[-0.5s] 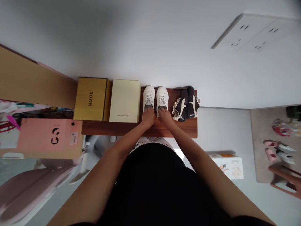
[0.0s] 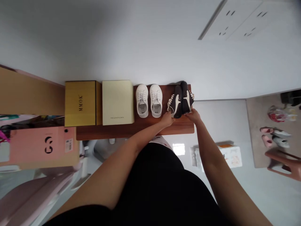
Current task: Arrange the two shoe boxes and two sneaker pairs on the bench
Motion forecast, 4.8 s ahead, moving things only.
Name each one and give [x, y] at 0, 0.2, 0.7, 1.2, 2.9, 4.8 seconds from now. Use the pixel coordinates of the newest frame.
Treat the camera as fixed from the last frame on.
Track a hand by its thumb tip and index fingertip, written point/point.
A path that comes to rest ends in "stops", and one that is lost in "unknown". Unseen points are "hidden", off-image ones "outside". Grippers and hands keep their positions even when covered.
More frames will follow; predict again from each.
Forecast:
black sneaker with white stripe: [174, 103] [174, 101] [172, 98] stops
left hand: [174, 120]/[171, 114] [175, 118]/[173, 113] [176, 114]/[176, 111] [177, 110]/[177, 108] unknown

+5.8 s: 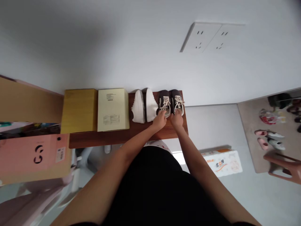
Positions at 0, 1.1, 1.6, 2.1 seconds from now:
right hand: [170, 116]/[171, 112] [181, 109]/[178, 113] [181, 111]/[182, 113] [160, 125]/[163, 123]

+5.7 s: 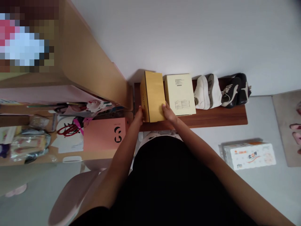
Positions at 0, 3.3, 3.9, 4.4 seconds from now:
cream shoe box: [180, 94] [179, 91] [186, 90] [185, 92]

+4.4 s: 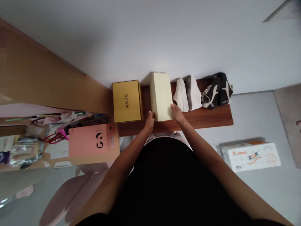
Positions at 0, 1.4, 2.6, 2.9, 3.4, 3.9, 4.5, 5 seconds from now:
left hand: [150, 111]/[156, 112] [151, 115]/[148, 112] [185, 111]/[179, 104] [184, 111]/[180, 105] [186, 110]/[184, 106] [185, 107]/[184, 105] [188, 106]/[185, 103] [212, 108]/[208, 100]
right hand: [171, 104]/[169, 103] [164, 106]/[164, 107] [191, 108]/[194, 101] [192, 107]/[194, 104] [193, 108]/[192, 105] unknown

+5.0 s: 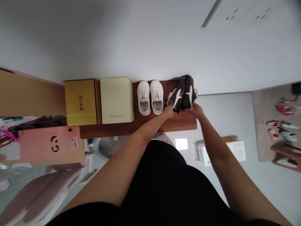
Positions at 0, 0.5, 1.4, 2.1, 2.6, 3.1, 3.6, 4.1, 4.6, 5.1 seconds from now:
gold MMOK shoe box: [82, 102] [82, 102] [82, 102] [82, 102] [76, 105] [68, 109] [79, 108] [83, 104] stops
cream shoe box: [116, 100] [116, 100] [116, 100] [116, 100] [119, 102] [113, 108] [118, 107] [121, 101] [116, 101] [116, 101]
left hand: [176, 114]/[174, 105] [180, 114]/[179, 110] [180, 105]/[181, 105] [123, 129]/[123, 135] unknown
right hand: [186, 110]/[190, 108] [188, 113]/[189, 111] [186, 109]/[186, 105] [145, 132]/[146, 131] [123, 119]/[124, 121] [113, 123]/[123, 121] [114, 132]/[114, 131] [117, 129]/[115, 125] [136, 125]/[138, 120] [157, 109]/[156, 109]

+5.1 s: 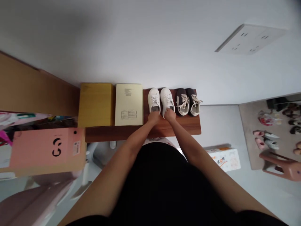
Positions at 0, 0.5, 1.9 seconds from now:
left hand: [161, 116]/[159, 114] [158, 114]/[157, 110] [186, 113]/[184, 110]
right hand: [167, 114]/[166, 113] [172, 113]/[171, 114] [197, 107]/[195, 112]

